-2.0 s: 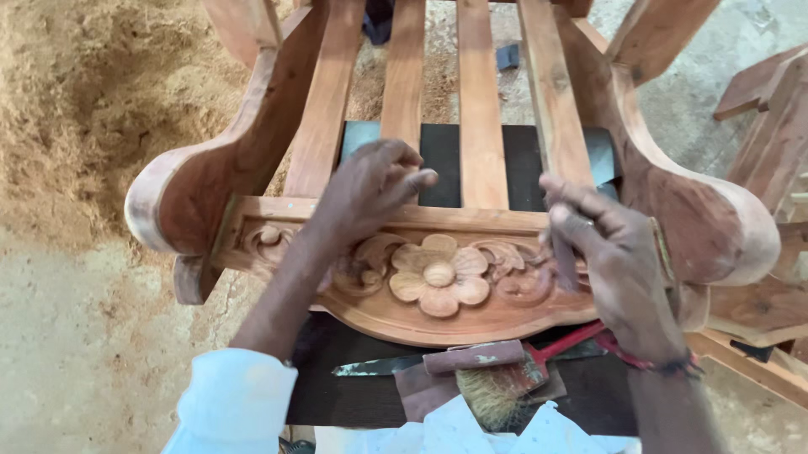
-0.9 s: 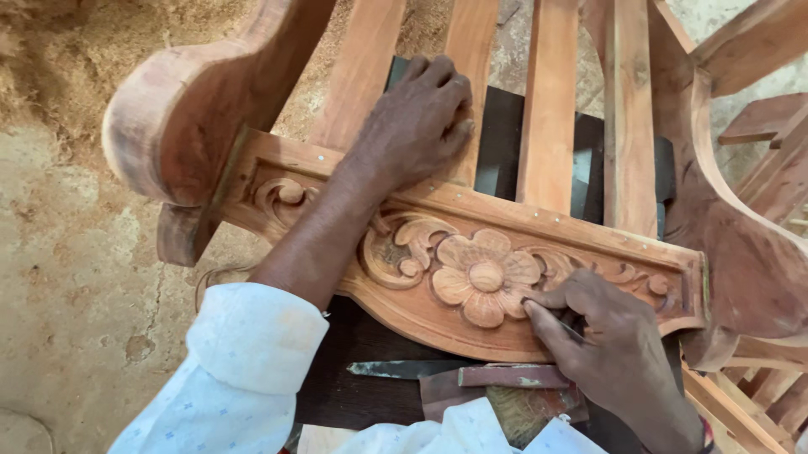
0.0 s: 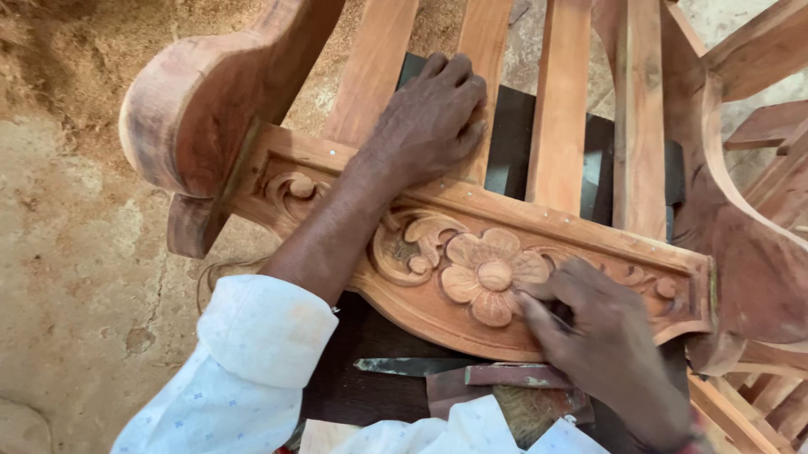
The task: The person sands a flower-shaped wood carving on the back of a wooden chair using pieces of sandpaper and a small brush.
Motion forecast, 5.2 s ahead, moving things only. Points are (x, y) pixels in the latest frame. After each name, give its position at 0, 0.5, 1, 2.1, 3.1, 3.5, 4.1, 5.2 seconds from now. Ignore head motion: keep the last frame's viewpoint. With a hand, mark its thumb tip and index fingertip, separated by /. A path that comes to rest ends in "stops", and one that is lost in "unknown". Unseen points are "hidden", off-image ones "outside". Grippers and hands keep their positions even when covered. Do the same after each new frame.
small folded piece of sandpaper: (520, 291) (540, 299) (536, 295) (537, 295) (516, 281) (528, 291) (514, 281) (516, 282)
left hand: (478, 121)/(470, 104) (481, 122)/(474, 105) (479, 120)/(471, 102) (485, 127)/(479, 109) stops
right hand: (523, 302)/(538, 297) (540, 305)/(551, 299) (536, 307)/(548, 303) (538, 306)/(548, 297) (521, 294)/(526, 287) (533, 302)/(538, 291) (516, 290)/(538, 293) (517, 293)/(537, 296)

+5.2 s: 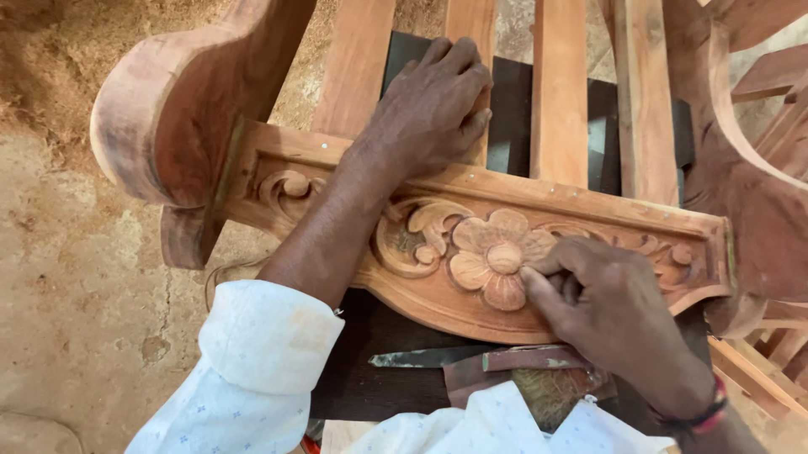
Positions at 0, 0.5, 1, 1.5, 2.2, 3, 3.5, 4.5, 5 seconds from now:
small folded piece of sandpaper: (528, 267) (529, 266) (533, 270) (542, 277) (529, 277) (538, 286) (551, 285) (535, 274) (543, 265)
right hand: (530, 279)/(551, 280) (535, 276)/(552, 277) (536, 282)/(551, 282) (545, 282)/(556, 282) (533, 281)/(541, 279) (539, 290)/(553, 292) (546, 287)/(558, 288) (539, 286)/(552, 290) (536, 271)/(555, 276)

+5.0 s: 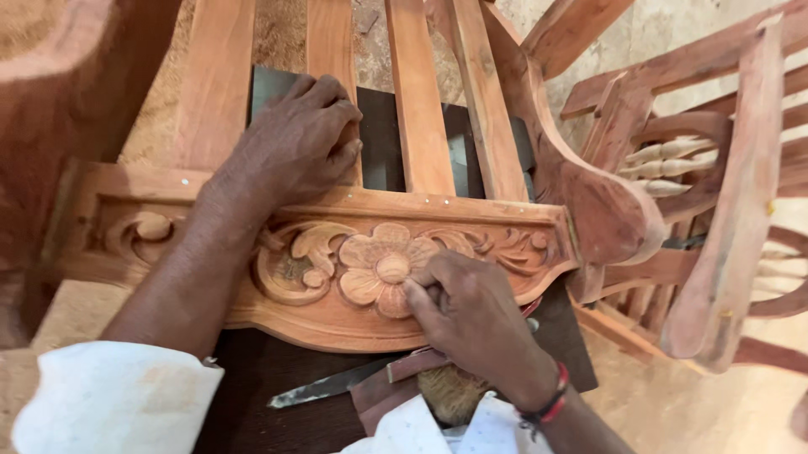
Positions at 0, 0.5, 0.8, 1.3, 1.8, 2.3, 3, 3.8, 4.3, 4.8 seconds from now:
small folded piece of sandpaper: (414, 282) (405, 278) (408, 281) (401, 282) (403, 287) (409, 296) (377, 291) (334, 285) (326, 286) (326, 273)
left hand: (353, 145)/(350, 120) (346, 139)/(346, 112) (347, 137)/(346, 112) (346, 141)/(344, 111) (346, 141)/(342, 118) (342, 142)/(338, 118) (425, 218)/(390, 170) (342, 286)/(327, 288) (335, 292)/(316, 296) (333, 282)/(312, 291)
right hand: (409, 288)/(426, 291) (407, 288)/(418, 290) (409, 287)/(419, 291) (403, 290)/(414, 293) (402, 296)/(420, 302) (408, 304)/(421, 306) (406, 209)/(387, 204) (434, 175)/(431, 166) (439, 180)/(435, 173) (436, 175)/(434, 177)

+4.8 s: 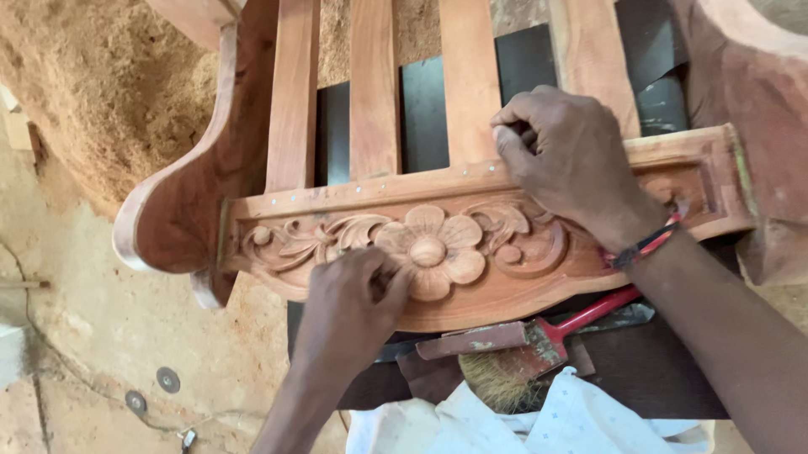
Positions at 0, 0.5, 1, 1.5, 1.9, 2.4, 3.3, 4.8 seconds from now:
left hand: (408, 273)/(390, 284) (414, 267)/(392, 275) (418, 268)/(399, 266) (416, 272)/(396, 284) (410, 275)/(389, 287) (416, 267)/(394, 273) (407, 281)/(393, 289) (417, 269)/(400, 266)

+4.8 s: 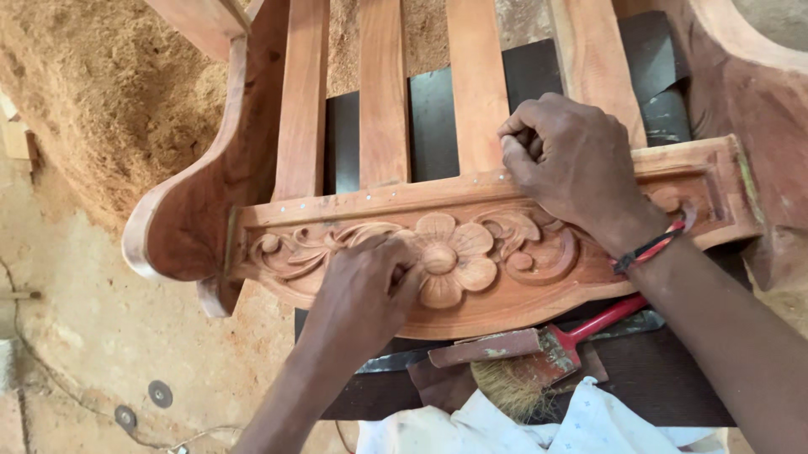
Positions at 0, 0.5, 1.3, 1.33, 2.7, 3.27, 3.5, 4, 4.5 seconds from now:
left hand: (421, 272)/(404, 269) (421, 265)/(402, 261) (417, 264)/(401, 261) (413, 268)/(397, 267) (409, 275)/(393, 268) (415, 273)/(400, 270) (424, 268)/(407, 262) (417, 272)/(404, 261) (406, 275)/(388, 275)
right hand: (506, 139)/(510, 137) (505, 139)/(510, 136) (503, 138)/(507, 133) (504, 136)/(508, 132) (499, 135)/(504, 130) (502, 136)/(506, 133) (503, 136)/(506, 132) (498, 139)/(503, 134) (542, 148)/(542, 136)

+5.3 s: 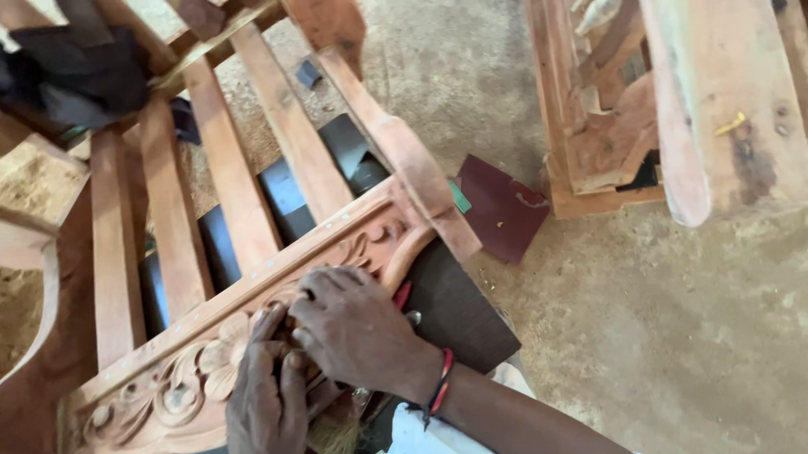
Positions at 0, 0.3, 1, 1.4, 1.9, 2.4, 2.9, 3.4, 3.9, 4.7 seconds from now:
dark cloth: (76, 78) (76, 78) (76, 78) (76, 78) (76, 78) (76, 78) (76, 78) (62, 90) (100, 113) outside
flat dark metal scraper: (83, 21) (83, 21) (83, 21) (83, 21) (83, 21) (83, 21) (83, 21) (89, 28) (144, 62) (150, 84)
left hand: (291, 354)/(289, 344) (287, 346)/(286, 345) (283, 341)/(282, 327) (279, 336)/(291, 327) (263, 288)/(256, 282) (291, 292)/(280, 287) (254, 213)/(249, 205) (247, 213)/(243, 206) (250, 213)/(247, 209) (260, 210)/(254, 202)
right hand: (299, 341)/(303, 316) (304, 325)/(310, 298) (315, 327)/(314, 301) (309, 317)/(319, 303) (336, 275)/(335, 242) (388, 287)/(385, 258) (191, 149)/(192, 133) (165, 92)/(165, 59) (212, 145)/(214, 138) outside

